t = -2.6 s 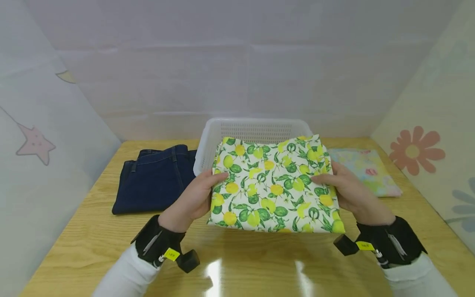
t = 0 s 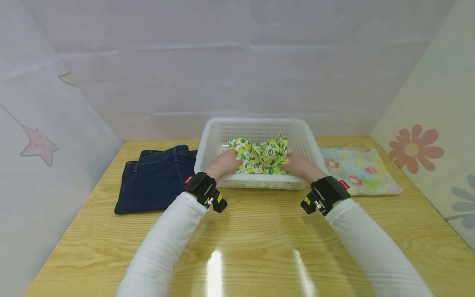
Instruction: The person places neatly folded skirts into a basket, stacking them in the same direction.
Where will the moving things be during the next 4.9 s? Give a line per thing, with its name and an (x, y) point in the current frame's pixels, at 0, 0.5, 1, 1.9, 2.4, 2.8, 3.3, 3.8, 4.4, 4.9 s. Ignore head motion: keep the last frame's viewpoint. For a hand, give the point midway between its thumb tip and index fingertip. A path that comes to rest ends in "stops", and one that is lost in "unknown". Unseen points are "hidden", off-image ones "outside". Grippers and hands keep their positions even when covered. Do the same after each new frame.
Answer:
left hand: (244, 155) (244, 164) (248, 164) (251, 153) (248, 177) (252, 191) (251, 213) (246, 227) (248, 231) (248, 222)
right hand: (290, 161) (287, 164) (284, 169) (283, 161) (280, 179) (283, 193) (292, 204) (303, 218) (307, 226) (308, 227)

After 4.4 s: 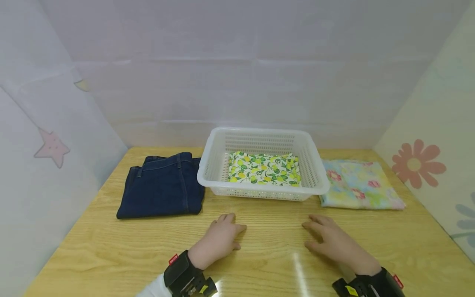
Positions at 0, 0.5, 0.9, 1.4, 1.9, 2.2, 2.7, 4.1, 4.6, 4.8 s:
dark blue folded denim skirt: (163, 186) (163, 186) (163, 186) (163, 186) (162, 185) (162, 186) (162, 187) (155, 209) (152, 218) (151, 224)
left hand: (248, 240) (249, 230) (229, 199) (185, 175) (181, 176) (181, 178) (180, 182) (174, 209) (172, 219) (172, 224)

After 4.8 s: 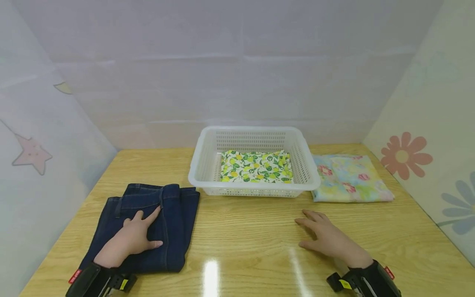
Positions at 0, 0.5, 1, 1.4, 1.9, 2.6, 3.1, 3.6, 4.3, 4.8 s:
dark blue folded denim skirt: (142, 228) (149, 236) (160, 242) (173, 245) (189, 244) (211, 246) (229, 248) (241, 249) (256, 248) (256, 247)
left hand: (165, 227) (172, 238) (184, 244) (198, 246) (213, 244) (237, 247) (256, 250) (268, 250) (282, 248) (283, 248)

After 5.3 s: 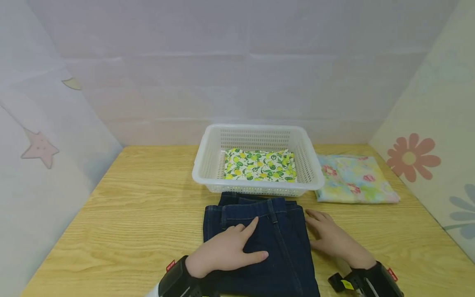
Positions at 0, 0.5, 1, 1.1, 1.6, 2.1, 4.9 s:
left hand: (269, 239) (236, 217) (217, 210) (217, 211) (220, 212) (232, 218) (231, 214)
right hand: (305, 232) (308, 230) (306, 224) (304, 220) (304, 217) (298, 226) unknown

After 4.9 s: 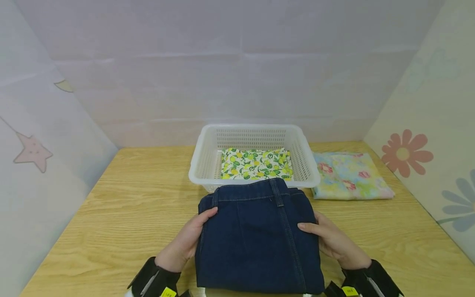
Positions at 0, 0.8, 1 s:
dark blue folded denim skirt: (258, 236) (258, 220) hidden
left hand: (228, 214) (227, 196) unknown

